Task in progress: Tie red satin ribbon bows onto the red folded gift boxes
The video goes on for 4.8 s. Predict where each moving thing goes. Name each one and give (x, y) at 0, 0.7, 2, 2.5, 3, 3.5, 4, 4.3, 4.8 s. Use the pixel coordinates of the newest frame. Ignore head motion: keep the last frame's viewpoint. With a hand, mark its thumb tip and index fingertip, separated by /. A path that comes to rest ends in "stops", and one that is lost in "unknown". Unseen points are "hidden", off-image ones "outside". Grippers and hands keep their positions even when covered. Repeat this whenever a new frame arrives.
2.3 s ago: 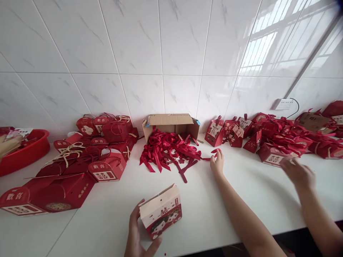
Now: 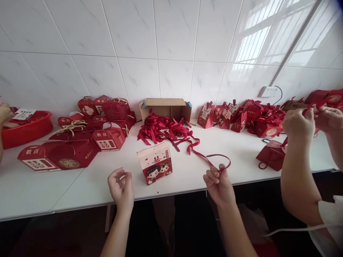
gift box with cartoon couple print: (155, 163) (155, 163) (161, 152) (166, 147) (168, 150) (169, 152) stops
short red satin ribbon: (222, 157) outside (167, 139) (165, 136) (165, 144) (167, 142) (163, 140) stops
left hand: (132, 175)/(122, 173) outside (155, 140)/(146, 131) (160, 137)/(164, 133) (162, 144)/(166, 139) (163, 144)/(166, 143) (163, 145)/(168, 136) (162, 143)/(162, 131) (163, 146)/(162, 133)
right hand: (222, 169)/(220, 169) outside (184, 136)/(181, 130) (165, 137)/(164, 139) (167, 145)/(166, 146) (170, 143)/(168, 145) (168, 144)/(165, 146) (169, 144)/(165, 145) (172, 143)/(166, 145)

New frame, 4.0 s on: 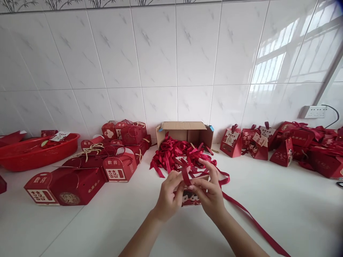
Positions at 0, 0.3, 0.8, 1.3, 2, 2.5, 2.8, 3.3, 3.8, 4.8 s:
gift box with cartoon couple print: (190, 193) (189, 194) (190, 193) (191, 194) (194, 179) (193, 182) (193, 183) (192, 184) (193, 185) (192, 198)
short red satin ribbon: (185, 175) (180, 174) (182, 176) (185, 179) (182, 185) (182, 187) (183, 189) (184, 189) (182, 188) (187, 185)
left hand: (184, 183)/(192, 170) (183, 180)/(184, 163) (184, 184)/(184, 165) (182, 185)/(180, 183) (184, 185)/(186, 181) (182, 184)/(187, 181) (185, 179)/(186, 182) (186, 181)/(190, 182) (186, 186)/(192, 189) (186, 190)/(190, 182)
right hand: (192, 182)/(188, 185) (193, 182)/(187, 183) (197, 182)/(189, 183) (192, 183)/(201, 189) (192, 185)/(203, 191) (188, 188)/(200, 194) (188, 189)/(200, 194) (188, 189)/(199, 194) (189, 187)/(200, 192) (191, 186)/(193, 178)

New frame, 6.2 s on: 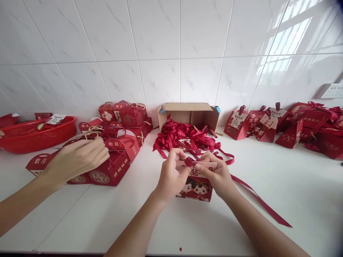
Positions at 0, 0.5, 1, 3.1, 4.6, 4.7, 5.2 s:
gift box with cartoon couple print: (195, 183) (196, 177) (249, 132) (286, 149) stops
short red satin ribbon: (189, 162) (194, 155) hidden (298, 164) stops
flat gold strip: hidden hidden hidden (160, 118) (200, 144) stops
left hand: (193, 165)/(185, 159) (188, 160)/(178, 146) (174, 153)/(170, 151) (165, 127)/(165, 125) (151, 156)/(152, 150) stops
right hand: (195, 164)/(206, 172) (201, 185)/(193, 167) (236, 141)/(243, 139) (188, 166)/(187, 159) (198, 173)/(193, 173) stops

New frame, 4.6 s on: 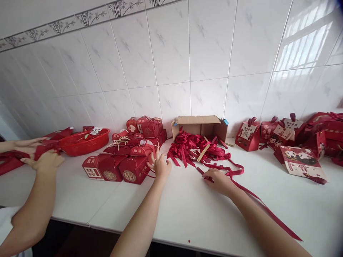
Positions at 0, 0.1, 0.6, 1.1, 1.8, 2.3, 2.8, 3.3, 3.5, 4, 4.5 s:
long red satin ribbon: (252, 194) (252, 194) (252, 194) (252, 194) (226, 175) (227, 177) (231, 182) (236, 178) (234, 178) (230, 180) (227, 178)
red gift box with gold lettering and cord handle: (135, 168) (135, 168) (135, 169) (150, 170) (179, 172) (193, 170) (193, 171) (193, 171) (193, 171) (194, 172) (194, 175)
left hand: (166, 161)/(167, 156) (166, 161)/(168, 158) (168, 162)/(167, 158) (195, 174)/(200, 166) (212, 201)/(216, 207) (197, 215)/(216, 222) (155, 171)/(178, 169) (164, 152)/(169, 154) (171, 152)/(175, 154) (191, 164)/(192, 155) (191, 167)/(196, 161)
right hand: (207, 179)/(203, 179) (207, 180)/(203, 179) (207, 180)/(203, 180) (207, 180)/(203, 180) (224, 165)/(219, 161) (225, 170)/(221, 169) (222, 163)/(220, 161) (236, 160)/(237, 159) (228, 162)/(227, 160) (220, 159)/(219, 161) (217, 161)/(220, 167)

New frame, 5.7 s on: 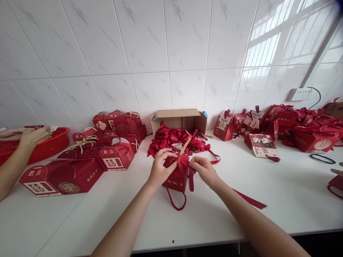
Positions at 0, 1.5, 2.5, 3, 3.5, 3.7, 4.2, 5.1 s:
long red satin ribbon: (201, 169) (197, 184) (198, 184) (198, 178) (199, 172) (208, 178) (188, 170) (187, 168)
left hand: (178, 161)/(178, 158) (166, 152)/(164, 152) (165, 149)/(167, 154) (136, 145)/(140, 147) (173, 156)/(171, 165) (172, 162)/(164, 171) (161, 166)/(151, 173) (155, 168)/(158, 173)
right hand: (190, 163)/(194, 169) (172, 145)/(174, 149) (172, 152)/(176, 155) (174, 133)/(176, 142) (191, 173)/(194, 168) (193, 166)/(194, 165) (189, 168)/(198, 175) (198, 175)/(199, 175)

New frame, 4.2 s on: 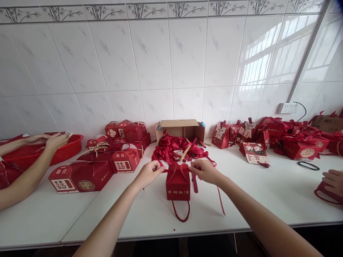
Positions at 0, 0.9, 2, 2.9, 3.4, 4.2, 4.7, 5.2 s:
long red satin ribbon: (188, 170) (187, 169) (193, 151) (192, 145) (192, 146) (192, 164) (192, 170) (191, 170)
red gift box with gold lettering and cord handle: (178, 183) (178, 183) (178, 183) (178, 183) (183, 187) (181, 193) stops
left hand: (166, 166)/(157, 172) (161, 168)/(162, 174) (162, 138)/(163, 136) (169, 134)/(167, 137) (167, 130)/(168, 132) (180, 143)/(178, 150) (176, 148)/(175, 142) (173, 142)/(175, 136)
right hand: (188, 168)/(196, 174) (196, 175)/(197, 175) (197, 139)/(201, 144) (194, 126)/(194, 129) (194, 126)/(194, 128) (185, 139)/(184, 141) (185, 150)/(178, 152) (190, 148)/(180, 146)

